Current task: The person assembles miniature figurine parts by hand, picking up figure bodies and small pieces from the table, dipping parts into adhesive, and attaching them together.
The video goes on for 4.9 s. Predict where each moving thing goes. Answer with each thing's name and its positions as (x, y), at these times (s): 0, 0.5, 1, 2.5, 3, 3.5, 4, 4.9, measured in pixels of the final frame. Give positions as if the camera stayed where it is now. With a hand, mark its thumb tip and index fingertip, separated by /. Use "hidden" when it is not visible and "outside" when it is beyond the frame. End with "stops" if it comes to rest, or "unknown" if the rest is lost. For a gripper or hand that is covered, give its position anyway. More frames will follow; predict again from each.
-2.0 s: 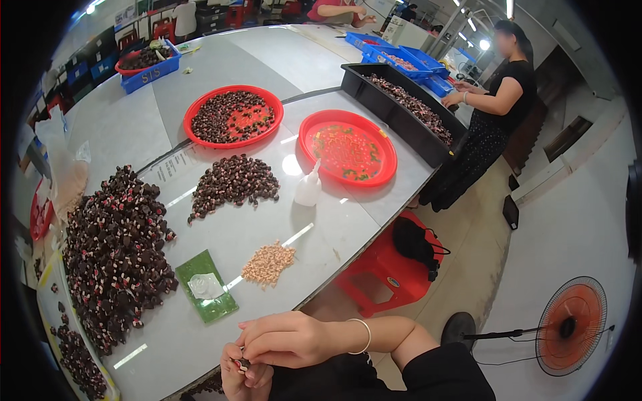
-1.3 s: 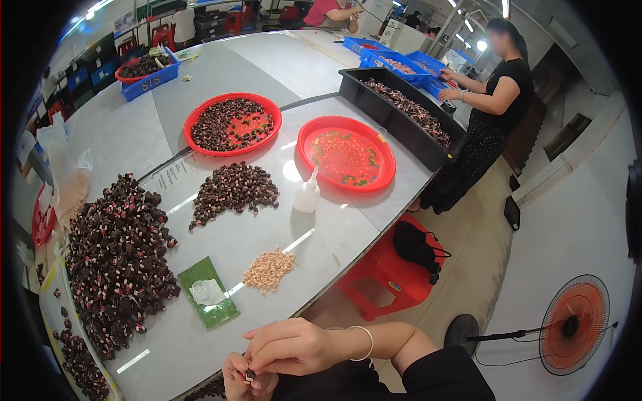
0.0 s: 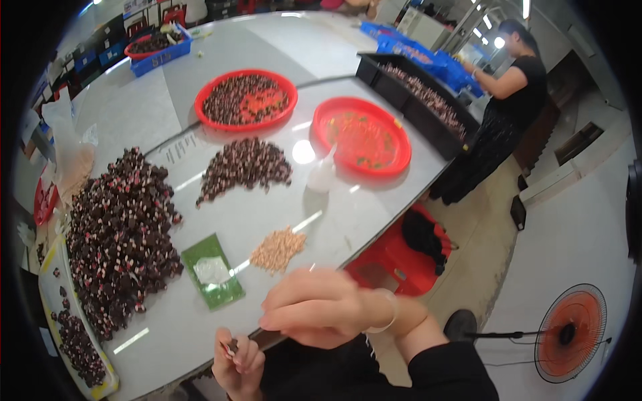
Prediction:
brown miniature figurine body: (232, 347) (214, 359) (213, 351) (210, 359) (210, 359) (209, 359) (214, 359) (218, 357)
left hand: (216, 344)/(226, 342) (200, 358)/(204, 354) (200, 352)/(203, 347) (198, 360)/(200, 356) (201, 358)/(202, 354) (201, 360)/(201, 356) (205, 360)/(204, 354) (205, 354)/(209, 352)
right hand: (283, 324)/(273, 318) (234, 384)/(206, 374) (220, 382)/(190, 371) outside outside outside outside outside

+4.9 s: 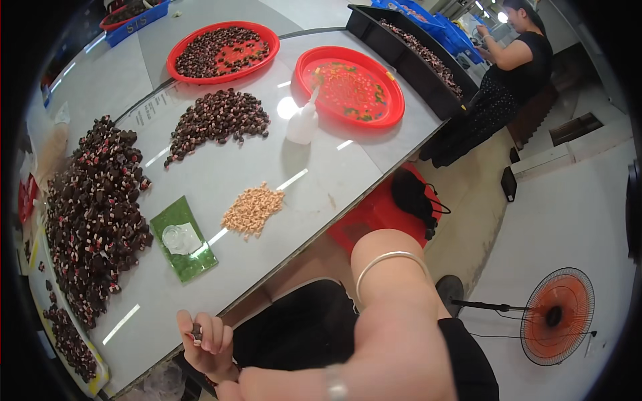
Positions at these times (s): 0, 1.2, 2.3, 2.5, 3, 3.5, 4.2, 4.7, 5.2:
brown miniature figurine body: (197, 333) (207, 332) (118, 357) (195, 331) (240, 327) (229, 332) (246, 324) (238, 325) (218, 327)
small dark figurine limb: hidden hidden hidden hidden (237, 131) (233, 194) (242, 321) (236, 285) (195, 224)
left hand: (182, 330)/(186, 328) (193, 333)/(200, 326) (119, 368)/(112, 344) (201, 347)/(186, 318) (235, 333)/(236, 318) (220, 340)/(233, 330) (242, 328)/(259, 325) (235, 328)/(249, 318) (219, 334)/(216, 310)

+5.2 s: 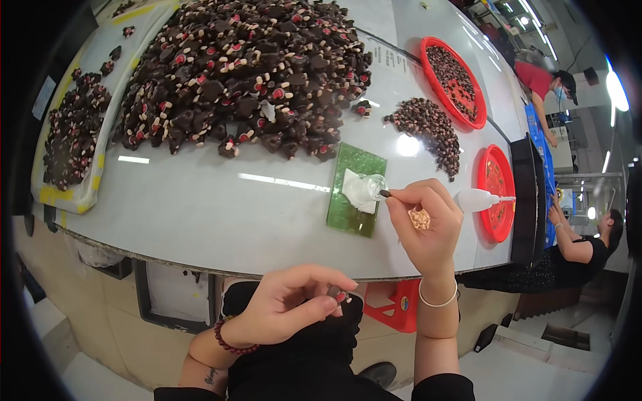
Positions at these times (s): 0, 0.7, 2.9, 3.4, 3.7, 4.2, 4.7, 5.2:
brown miniature figurine body: hidden hidden hidden hidden (190, 151) (316, 325) (353, 349) (318, 340)
white plastic glue bottle: (476, 200) (476, 200) (476, 200) (476, 200) (476, 200) (476, 200) (441, 194) (439, 175)
right hand: (393, 199)/(399, 196) (392, 204)/(399, 201) (419, 256)/(424, 252) (416, 256)/(423, 254) (418, 256)/(423, 254) (497, 237)/(513, 231) (438, 201)/(446, 175) (451, 173)/(439, 152)

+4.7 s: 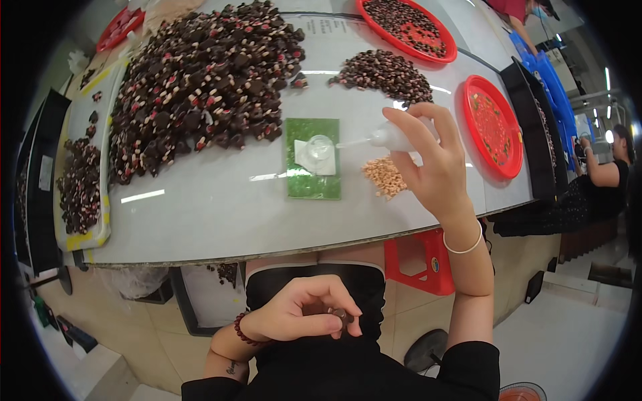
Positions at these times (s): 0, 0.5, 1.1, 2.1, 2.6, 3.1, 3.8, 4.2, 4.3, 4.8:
brown miniature figurine body: (339, 318) (300, 311) (302, 303) (306, 298) (320, 291) (326, 283) (327, 282) (296, 288) (292, 284) (287, 270)
white plastic glue bottle: (399, 135) (383, 115) (376, 118) (397, 109) (458, 134) (449, 131) stops
tiny beige figurine part: hidden hidden hidden hidden hidden (424, 181) (409, 159) (344, 157) hidden hidden
left hand: (337, 322)/(355, 312) (306, 323)/(318, 319) (307, 316)/(317, 313) (302, 302)/(320, 298) (315, 294)/(324, 283) (320, 286)/(330, 278) (311, 283)/(336, 268) (285, 292)/(306, 277) (282, 291)/(300, 277) (273, 279)/(290, 262)
right hand: (408, 146)/(400, 115) (408, 112)/(378, 93) (405, 107)/(378, 93) (422, 114)/(401, 89) (455, 140)/(467, 126) (432, 186)/(432, 179) (413, 156)/(420, 150) (355, 153)/(352, 144) unknown

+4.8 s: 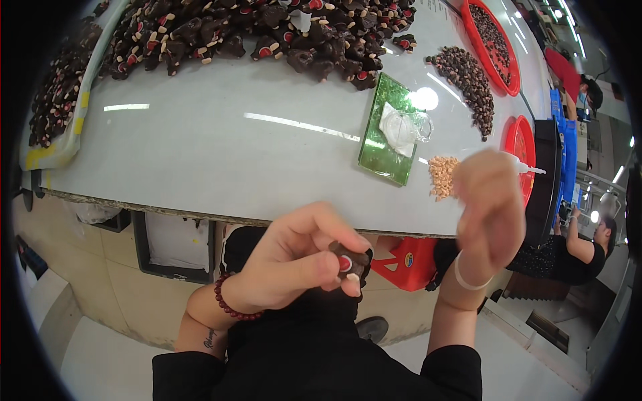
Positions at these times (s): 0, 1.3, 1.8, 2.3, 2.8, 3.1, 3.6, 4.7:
brown miniature figurine body: (348, 262) (390, 274) (357, 257) (350, 265) (357, 265) (354, 257) (382, 271) (352, 248)
small dark figurine limb: hidden hidden (471, 119) (478, 139) (471, 159) (457, 186) (399, 273) (427, 136)
tiny beige figurine part: hidden (404, 276) (373, 261) (368, 265) (375, 267) hidden hidden hidden
left hand: (327, 271)/(352, 252) (380, 266)/(389, 264) (335, 245)/(361, 243) (323, 261)/(352, 253) (333, 261)/(359, 255) (373, 267)/(386, 253) (391, 283)/(395, 271) (352, 259)/(366, 233)
right hand: (433, 212)/(449, 208) (468, 202)/(473, 198) (477, 126)/(478, 114) (480, 143)/(479, 129) (475, 165)/(476, 155) (430, 234)/(439, 229) (383, 291)/(404, 281) (430, 146)/(433, 145)

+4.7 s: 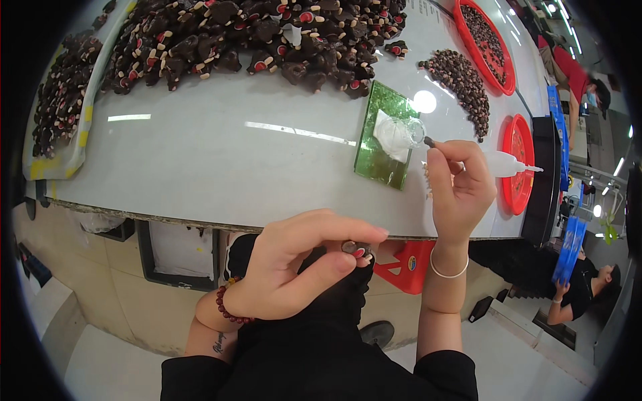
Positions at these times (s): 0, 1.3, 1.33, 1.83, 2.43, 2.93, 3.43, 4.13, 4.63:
brown miniature figurine body: (357, 252) (389, 281) (388, 280) (245, 164) hidden hidden hidden hidden hidden
brown miniature figurine body: hidden hidden hidden hidden hidden (159, 73) (235, 253) (382, 278) (370, 284)
small dark figurine limb: (429, 142) (396, 281) (396, 280) hidden hidden hidden hidden hidden hidden
tiny beige figurine part: hidden hidden hidden hidden hidden (429, 200) (424, 231) (408, 279) (400, 281)
left hand: (357, 262)/(371, 237) (388, 293)/(397, 259) (389, 292)/(398, 259) (243, 166)/(240, 141) (166, 72)/(161, 42) (170, 81)/(162, 57) (172, 262)/(263, 244) (402, 277)/(399, 282) (392, 276)/(386, 276)
right hand: (433, 153)/(436, 151) (407, 278)/(398, 285) (407, 277)/(398, 284) (431, 260)/(439, 258) (464, 236)/(468, 230) (432, 207)/(441, 201) (426, 229)/(431, 226) (391, 275)/(414, 275) (396, 265)/(408, 276)

